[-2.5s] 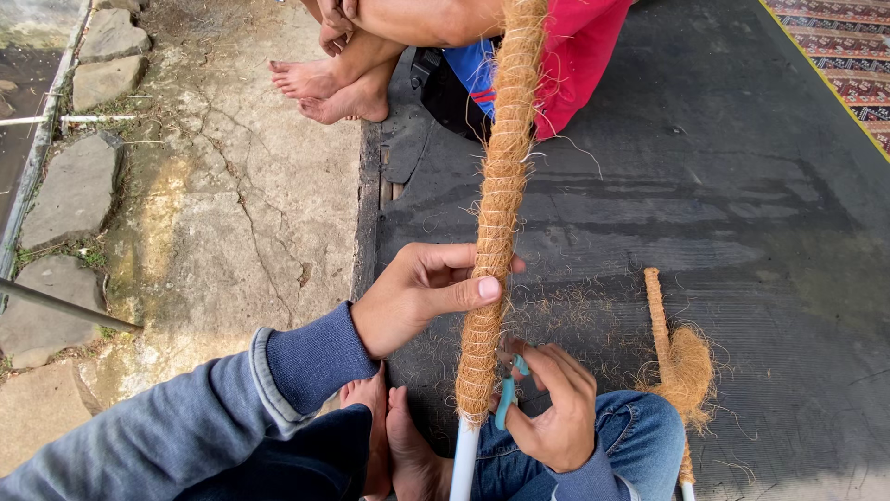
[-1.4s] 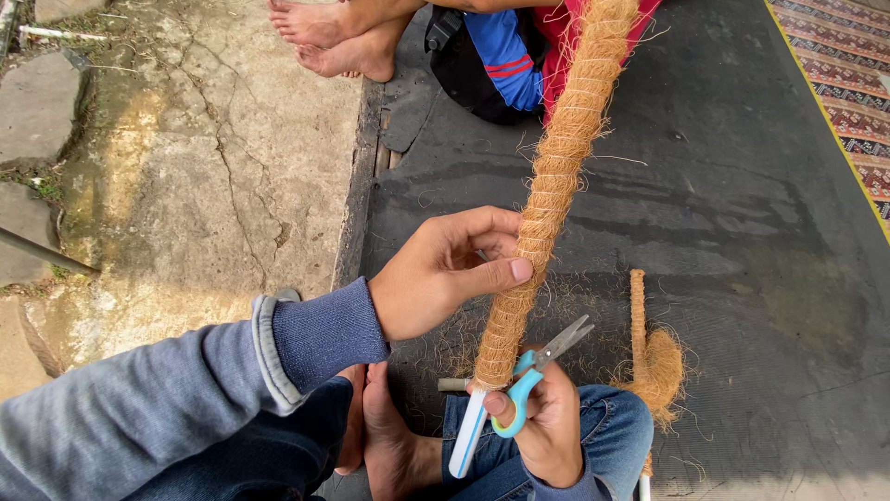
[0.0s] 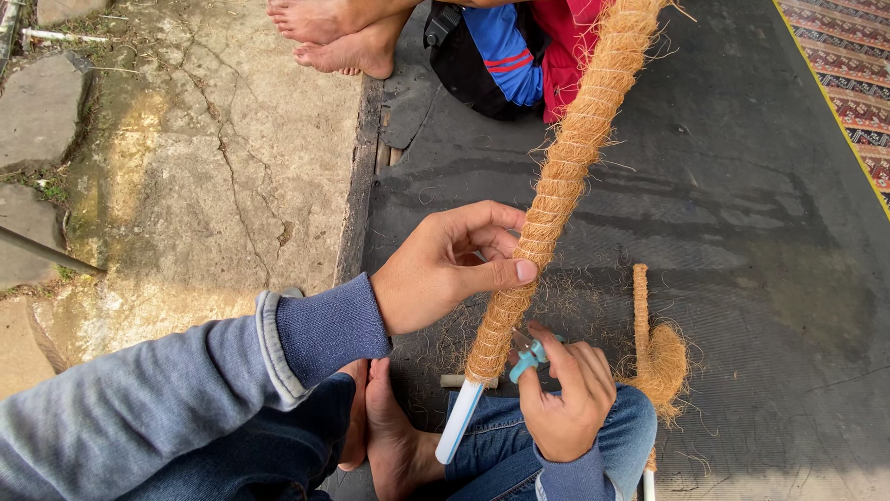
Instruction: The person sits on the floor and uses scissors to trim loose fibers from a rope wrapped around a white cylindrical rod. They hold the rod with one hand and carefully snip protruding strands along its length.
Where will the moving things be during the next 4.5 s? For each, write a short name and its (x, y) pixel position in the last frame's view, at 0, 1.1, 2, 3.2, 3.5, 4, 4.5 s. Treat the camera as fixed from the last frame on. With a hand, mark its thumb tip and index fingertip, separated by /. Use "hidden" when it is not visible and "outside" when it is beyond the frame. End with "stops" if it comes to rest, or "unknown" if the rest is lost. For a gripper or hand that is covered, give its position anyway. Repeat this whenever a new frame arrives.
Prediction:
white rod wrapped in brown coir fiber: (551, 212) (506, 214) (496, 238) (505, 231) (504, 233) (512, 238) (515, 233)
turquoise-handled scissors: (527, 354) (549, 362) (498, 399) (499, 375) (505, 372) (507, 364) (509, 355)
left hand: (526, 274)/(536, 237) (512, 262)/(493, 221) (507, 257)/(496, 223) (511, 265)/(504, 230) (509, 267)/(503, 231) (514, 277)/(510, 241) (513, 281)/(510, 244)
right hand: (525, 359)/(539, 324) (521, 360)/(553, 327) (476, 406)/(502, 357) (484, 385)/(507, 335) (496, 374)/(510, 339) (501, 372)/(511, 337) (504, 365)/(510, 333)

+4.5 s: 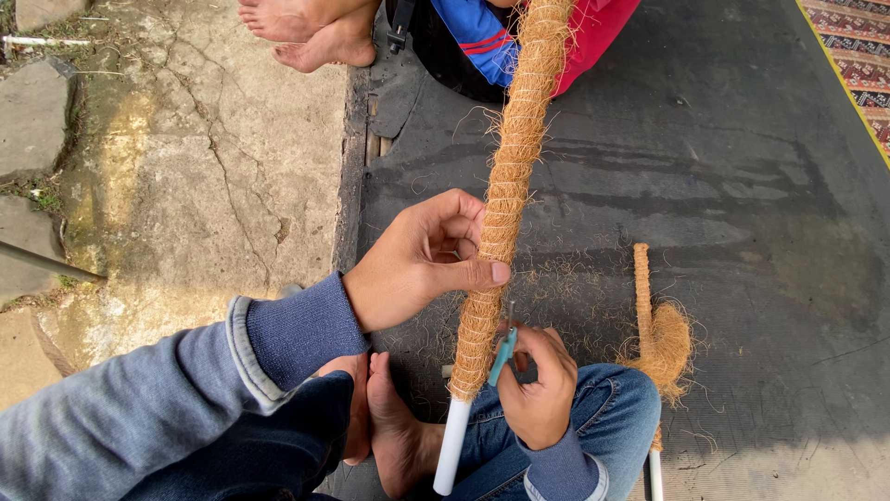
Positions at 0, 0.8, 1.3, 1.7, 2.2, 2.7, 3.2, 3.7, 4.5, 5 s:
white rod wrapped in brown coir fiber: (501, 225) (506, 230) (515, 239) (507, 238) (503, 235) (500, 242) (517, 220) (507, 214) (496, 218) (488, 220)
turquoise-handled scissors: (505, 347) (516, 339) (518, 345) (525, 348) (521, 354) (503, 372) (522, 366) (526, 343) (500, 406) (485, 440)
left hand: (501, 276)/(497, 236) (500, 300)/(506, 263) (505, 296)/(519, 257) (500, 282)/(514, 250) (498, 285)/(505, 236) (490, 281)/(509, 242) (502, 279)/(510, 250) (506, 271)/(501, 236) unknown
right hand: (500, 358)/(505, 325) (505, 356)/(517, 323) (519, 363)/(528, 317) (506, 356)/(528, 314) (497, 364)/(524, 322) (500, 387)/(513, 341) (501, 378)/(530, 336) (516, 350)/(538, 316) unknown

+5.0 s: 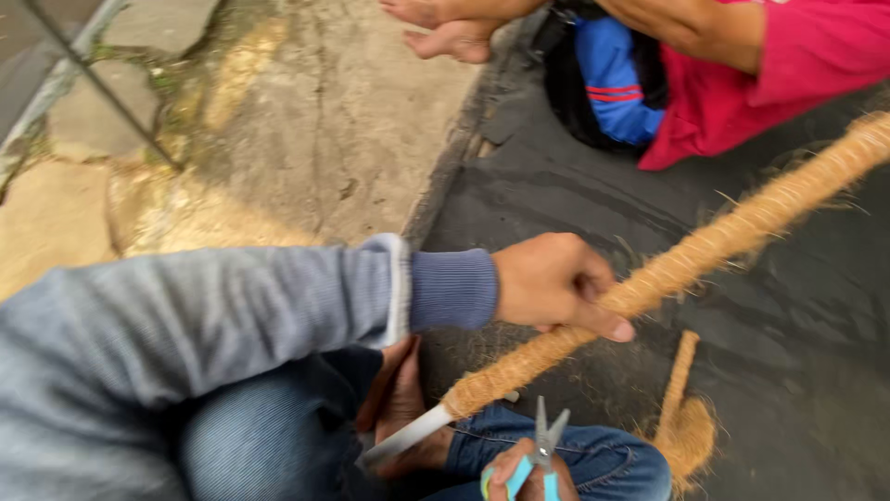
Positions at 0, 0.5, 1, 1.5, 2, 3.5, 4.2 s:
white rod wrapped in brown coir fiber: (667, 273) (694, 272) (705, 280) (719, 286) (723, 271) (740, 252) (743, 247)
turquoise-handled scissors: (541, 456) (546, 445) (547, 428) (551, 421) (555, 416) (552, 401) (551, 399)
left hand: (637, 340)/(583, 323) (632, 347)/(610, 324) (636, 352)/(624, 315) (638, 360)/(628, 316) (637, 348)/(623, 300) (648, 335)/(623, 273) (643, 334)/(619, 272)
right hand: (541, 471)/(502, 452) outside/(512, 470) (576, 476)/(519, 444) (593, 476)/(521, 444) (589, 468)/(520, 430) (579, 455)/(519, 411) (571, 453)/(515, 408)

